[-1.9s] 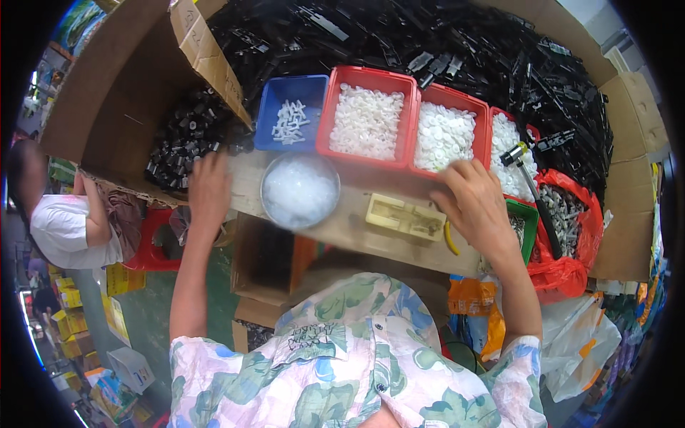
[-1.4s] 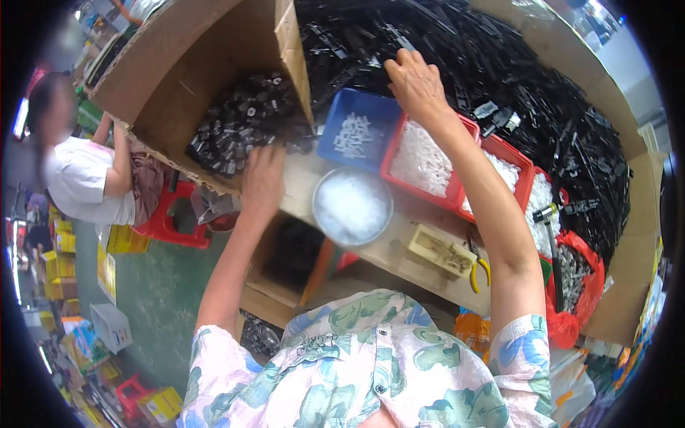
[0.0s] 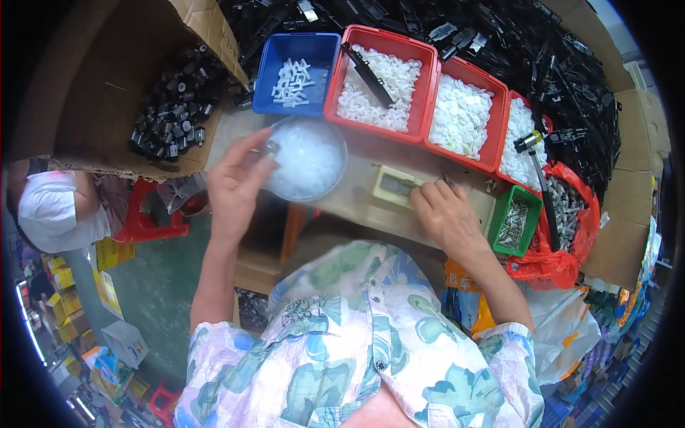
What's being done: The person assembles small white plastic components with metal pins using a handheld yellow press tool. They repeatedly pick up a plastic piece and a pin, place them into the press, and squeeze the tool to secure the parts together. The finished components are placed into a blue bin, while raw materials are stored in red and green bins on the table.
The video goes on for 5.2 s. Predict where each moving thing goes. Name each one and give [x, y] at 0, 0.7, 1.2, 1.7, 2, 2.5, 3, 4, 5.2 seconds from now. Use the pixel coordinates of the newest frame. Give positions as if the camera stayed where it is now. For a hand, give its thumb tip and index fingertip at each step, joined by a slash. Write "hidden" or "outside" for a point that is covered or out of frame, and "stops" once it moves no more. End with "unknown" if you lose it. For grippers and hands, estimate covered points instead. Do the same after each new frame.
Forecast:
small black and silver motor: [271, 148] [396, 185] stops
left hand: [271, 159]/[270, 130] [377, 195]/[399, 160] [378, 183]/[385, 157] [379, 180]/[382, 167] [388, 183]/[395, 164] [359, 161]/[365, 147] [333, 200]/[325, 186] [357, 203]/[357, 183] [388, 172]/[387, 156]
right hand: [424, 210]/[420, 199] [400, 203]/[402, 175] [398, 193]/[402, 178] [398, 199]/[403, 181] [502, 214]/[507, 206] [510, 219]/[512, 216] [514, 217]/[516, 215] [386, 111]/[379, 106] [401, 137]/[403, 140]

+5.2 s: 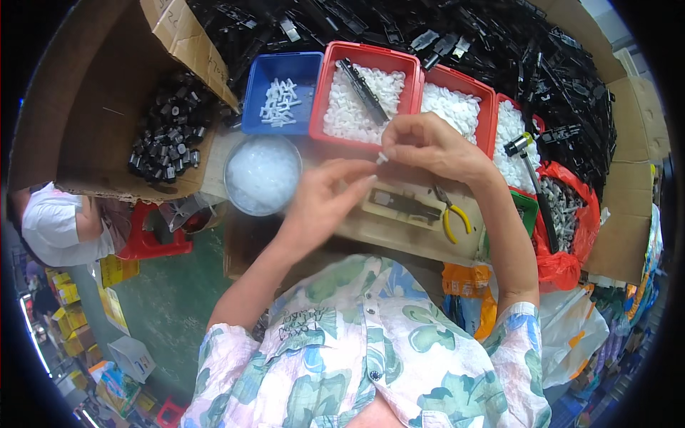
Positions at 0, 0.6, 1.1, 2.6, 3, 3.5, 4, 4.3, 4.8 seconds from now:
small white plastic gear: [382, 158] [399, 200] [397, 204] [393, 201] [393, 201] hidden hidden hidden hidden
small white plastic gear: hidden hidden hidden hidden hidden [455, 170] [454, 182] [457, 185] [434, 198]
left hand: [374, 186]/[373, 170] [399, 210]/[404, 211] [383, 218]/[385, 204] [444, 143]/[447, 138] [447, 132]/[449, 130] [452, 165]/[451, 165] [451, 177]/[451, 174] [450, 185]/[452, 177] [429, 211]/[437, 184]
right hand: [385, 151]/[387, 153] [409, 201]/[410, 193] [407, 206]/[409, 200] [512, 226]/[514, 222] [513, 228]/[516, 224] [470, 184]/[475, 179] [458, 191]/[464, 184] [456, 196]/[465, 188] [435, 207]/[441, 201]

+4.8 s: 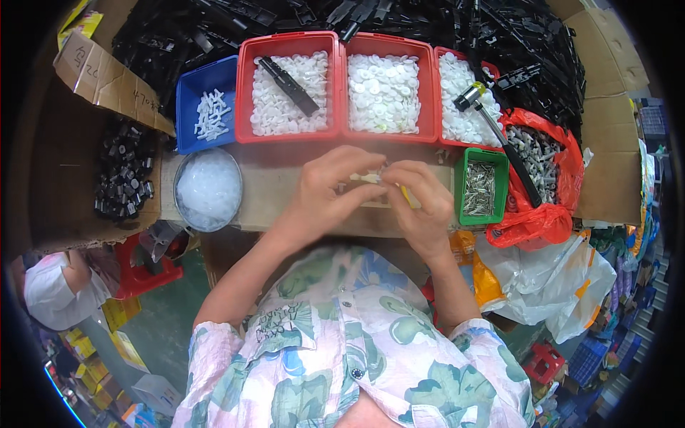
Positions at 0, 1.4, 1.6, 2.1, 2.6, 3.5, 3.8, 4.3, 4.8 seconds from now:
small white plastic gear: [380, 174] [344, 187] [344, 187] hidden hidden hidden hidden hidden hidden
small white plastic gear: hidden hidden hidden hidden hidden [443, 168] [438, 168] [429, 177] [378, 187]
left hand: [377, 190]/[380, 159] [335, 215]/[347, 197] [334, 214]/[346, 197] [384, 180]/[391, 167] [440, 131]/[441, 130] [441, 159]/[436, 159] [434, 163]/[429, 163] [428, 168]/[430, 158] [354, 184]/[355, 175]
right hand: [384, 184]/[388, 176] [358, 195]/[357, 189] [357, 196]/[357, 189] [473, 188]/[477, 181] [475, 194]/[477, 189] [451, 173]/[456, 170] [443, 177]/[449, 172] [436, 183]/[438, 174] [386, 191]/[389, 186]

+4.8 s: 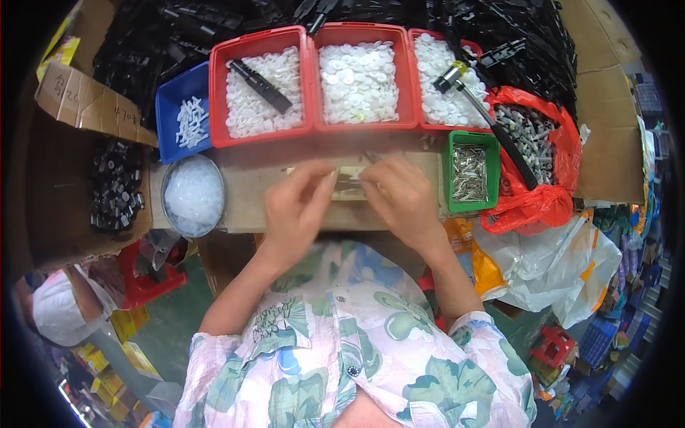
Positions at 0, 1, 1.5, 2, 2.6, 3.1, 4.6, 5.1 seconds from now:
small white plastic gear: [359, 180] [332, 182] [339, 180] hidden hidden hidden hidden hidden
white plastic lever piece: hidden hidden hidden hidden hidden [185, 157] [315, 183] [322, 183]
grey plastic rod piece: hidden hidden hidden hidden hidden hidden [346, 192] [360, 183]
left hand: [333, 179]/[333, 168] [329, 211]/[335, 190] [326, 211]/[331, 188] [200, 139]/[194, 127] [208, 99]/[200, 97] [181, 159]/[176, 156] [306, 192]/[306, 179] [322, 193]/[320, 170]
right hand: [367, 183]/[370, 178] [354, 187]/[352, 181] [529, 135]/[531, 129] [549, 124]/[546, 119] [549, 133]/[548, 124] [544, 133]/[542, 125] [357, 196]/[347, 186] [377, 182]/[380, 180]

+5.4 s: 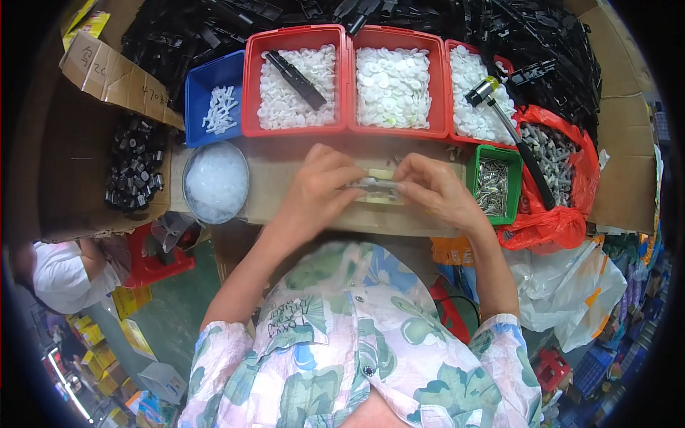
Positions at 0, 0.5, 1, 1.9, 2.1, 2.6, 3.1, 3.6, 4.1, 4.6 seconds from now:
black plastic housing cover: hidden hidden hidden [487, 16] [485, 17] [395, 140] [379, 152] [354, 182] [354, 184] [370, 184]
left hand: [359, 194]/[362, 173] [369, 193]/[372, 176] [366, 193]/[372, 181] [367, 188]/[371, 170] [365, 182]/[369, 164] [372, 124]/[386, 113] [367, 156]/[369, 134] [299, 165]/[295, 140] [322, 177]/[319, 154] [373, 231]/[361, 168]
right hand: [399, 187]/[401, 183] [398, 190]/[405, 179] [393, 189]/[406, 176] [463, 43]/[478, 43] [474, 49]/[484, 52] [438, 170]/[437, 156] [398, 178]/[402, 149] [380, 194]/[380, 174] [381, 196]/[379, 175] [507, 124]/[512, 114]

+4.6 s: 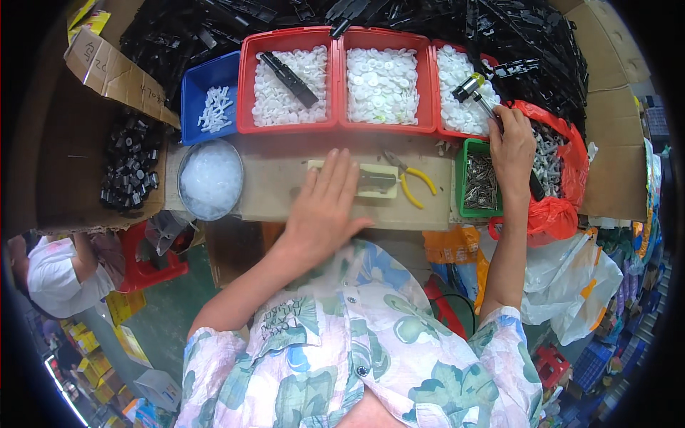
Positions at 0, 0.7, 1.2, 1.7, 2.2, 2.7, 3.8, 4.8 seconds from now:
small mallet with black handle: [503, 128] [447, 204] [419, 212] [426, 199] [384, 199] [409, 203] [503, 127] [497, 126]
yellow-handled pliers: [409, 177] [409, 177] [409, 177] [409, 177] [409, 177] [409, 177] [409, 177] [422, 187]
black plastic housing cover: [361, 180] [363, 176] [364, 179] [356, 179] [342, 175] [348, 179] [366, 180] [359, 181]
left hand: [365, 226]/[352, 164] [364, 222]/[354, 163] [365, 225]/[355, 167] [372, 230]/[362, 177] [369, 231]/[366, 197] [341, 213]/[342, 188] [352, 188]/[359, 160] [363, 198]/[362, 163]
right hand: [494, 119]/[498, 109] [431, 203]/[435, 186] [415, 210]/[413, 185] [411, 195]/[413, 161] [379, 195]/[364, 161] [389, 200]/[386, 171] [481, 111]/[486, 102] [432, 205]/[417, 188]

